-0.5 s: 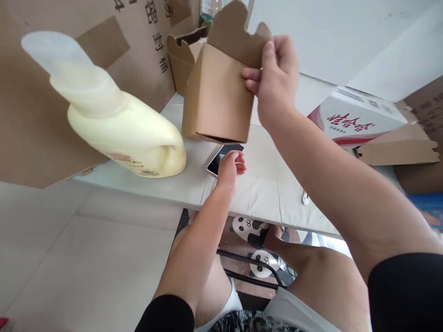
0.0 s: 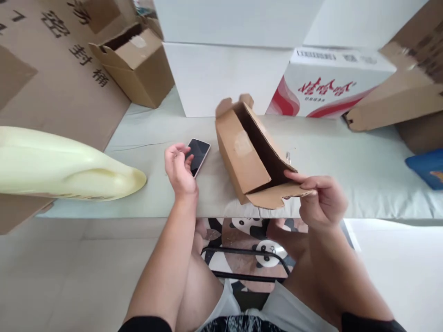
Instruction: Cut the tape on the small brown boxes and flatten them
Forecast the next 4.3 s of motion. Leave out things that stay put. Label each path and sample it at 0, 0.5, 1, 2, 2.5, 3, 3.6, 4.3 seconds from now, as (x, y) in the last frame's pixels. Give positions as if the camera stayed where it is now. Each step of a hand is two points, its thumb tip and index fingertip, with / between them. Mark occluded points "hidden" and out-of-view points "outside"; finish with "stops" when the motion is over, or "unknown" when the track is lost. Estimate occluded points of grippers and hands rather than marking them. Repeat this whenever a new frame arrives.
small brown cardboard box: (253, 157) (276, 174) (271, 169) (255, 180) (234, 180) (267, 163) (278, 171) (283, 176)
white utility knife: (288, 157) hidden hidden (292, 168) (282, 177) (356, 156) (310, 165) hidden
left hand: (179, 150)/(179, 147) (239, 151)/(235, 147) (246, 160)/(229, 137) (228, 159)/(237, 150) (209, 155)/(211, 146) (233, 150)/(248, 158) (258, 175)/(267, 157) (280, 198)/(292, 176)
right hand: (303, 190)/(298, 190) (338, 201)/(326, 207) (306, 184)/(322, 151) (289, 180)/(290, 173) (285, 185)/(278, 189) (332, 174)/(324, 174) (307, 185)/(291, 178) unknown

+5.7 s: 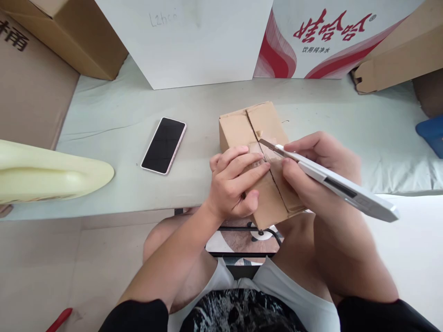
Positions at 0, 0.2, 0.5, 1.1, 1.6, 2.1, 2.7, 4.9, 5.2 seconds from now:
small brown cardboard box: (260, 164) (258, 164) (259, 165) (260, 164) (259, 164) (244, 137) hidden (232, 157) (231, 123)
white utility knife: (329, 180) (322, 181) (319, 178) (330, 182) (354, 193) (299, 159) (275, 144) (275, 148) (275, 148)
left hand: (256, 192)/(274, 167) (256, 192)/(275, 167) (256, 192)/(269, 168) (256, 192)/(268, 167) (255, 191)/(267, 167) (228, 168)/(236, 143) unknown
right hand: (280, 162)/(281, 157) (277, 163)/(280, 158) (274, 162)/(276, 158) (280, 166)/(279, 164) (288, 176)/(289, 179) unknown

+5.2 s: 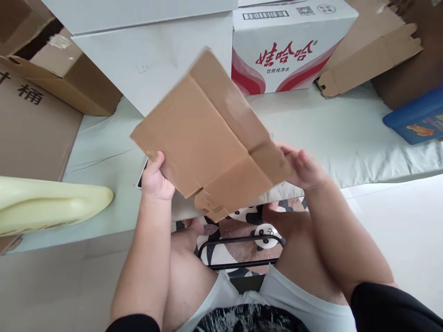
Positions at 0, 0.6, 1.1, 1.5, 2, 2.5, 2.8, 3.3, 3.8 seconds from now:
small brown cardboard box: (211, 140) (391, 88) (359, 58) stops
small brown cardboard box: (71, 74) (71, 74) (71, 74) (71, 74) (71, 74) (75, 83) (49, 65) (207, 149) (204, 168)
left hand: (164, 148)/(164, 146) (185, 151)/(178, 153) (183, 152)/(189, 153) (158, 160)/(164, 159) (124, 171)/(128, 173) (123, 166)/(129, 166) (119, 169)/(116, 163) (128, 155)/(139, 146) (143, 144)/(152, 124)
right hand: (285, 155)/(262, 152) (407, 160)/(434, 159) (390, 60)/(398, 48) (288, 89)/(285, 98) (135, 115)/(142, 127) (0, 73)/(29, 81) outside (260, 135)/(249, 159) (242, 203)/(235, 213)

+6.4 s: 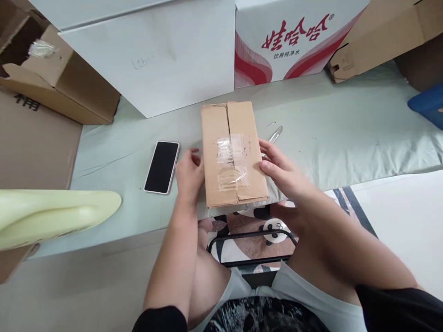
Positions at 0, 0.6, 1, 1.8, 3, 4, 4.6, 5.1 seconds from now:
small brown cardboard box: (233, 155) (231, 158) (242, 159) (247, 161) (245, 161) stops
white utility knife: (276, 135) (275, 141) (304, 131) (313, 162) (312, 175) (323, 185) (328, 191) (338, 194)
left hand: (202, 148)/(198, 144) (207, 162)/(220, 146) (222, 169)/(235, 152) (236, 172)/(245, 155) (236, 173)/(246, 155) (236, 173)/(245, 155) (236, 172)/(245, 156) (254, 212)/(262, 181)
right hand: (256, 161)/(248, 140) (266, 153)/(266, 155) (298, 133)/(300, 110) (262, 152)/(262, 153) (267, 158)/(260, 163) (271, 166)/(266, 172) (275, 171)/(270, 179) (282, 173)/(278, 184)

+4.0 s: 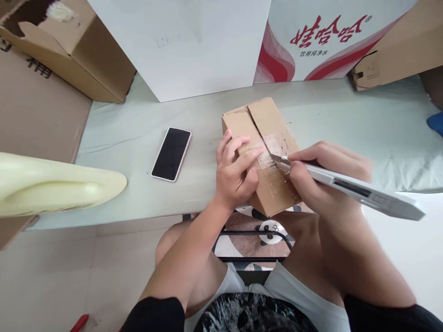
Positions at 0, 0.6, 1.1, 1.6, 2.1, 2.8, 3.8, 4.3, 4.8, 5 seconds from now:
small brown cardboard box: (263, 155) (264, 156) (262, 155) (263, 155) (263, 155) (265, 155) (268, 155) (268, 156) (264, 151) (236, 124)
white utility knife: (350, 187) (356, 193) (367, 198) (362, 198) (370, 210) (376, 215) (378, 215) (330, 173) (310, 155) (305, 151)
left hand: (252, 167)/(262, 150) (253, 166)/(263, 151) (270, 207)/(280, 177) (270, 205)/(279, 179) (269, 205)/(278, 179) (269, 204)/(279, 180) (265, 205)/(277, 179) (263, 206)/(274, 181) (252, 198)/(263, 172) (230, 173)/(235, 149)
right hand: (293, 163)/(288, 168) (298, 168)/(293, 176) (306, 170)/(300, 181) (304, 172)/(300, 184) (302, 177)/(300, 190) (317, 185)/(314, 201) (318, 192)/(317, 203) unknown

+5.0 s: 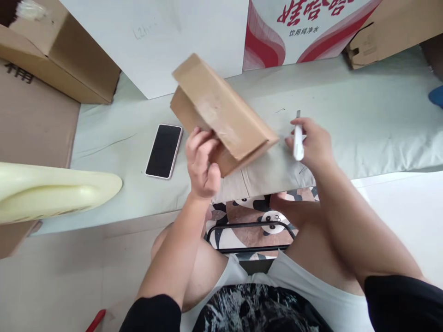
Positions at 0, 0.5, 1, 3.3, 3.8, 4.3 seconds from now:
small brown cardboard box: (220, 115) (216, 107) (230, 103) (252, 125) (236, 136) (222, 145)
white utility knife: (298, 138) (275, 144) (276, 148) hidden hidden hidden
left hand: (218, 166)/(222, 141) (244, 160)/(218, 131) (243, 157)/(228, 146) unknown
right hand: (289, 138)/(289, 126) (280, 142)/(268, 131) (265, 137)/(275, 109) (324, 114)/(292, 107) (315, 116)/(283, 117) (275, 136)/(281, 124)

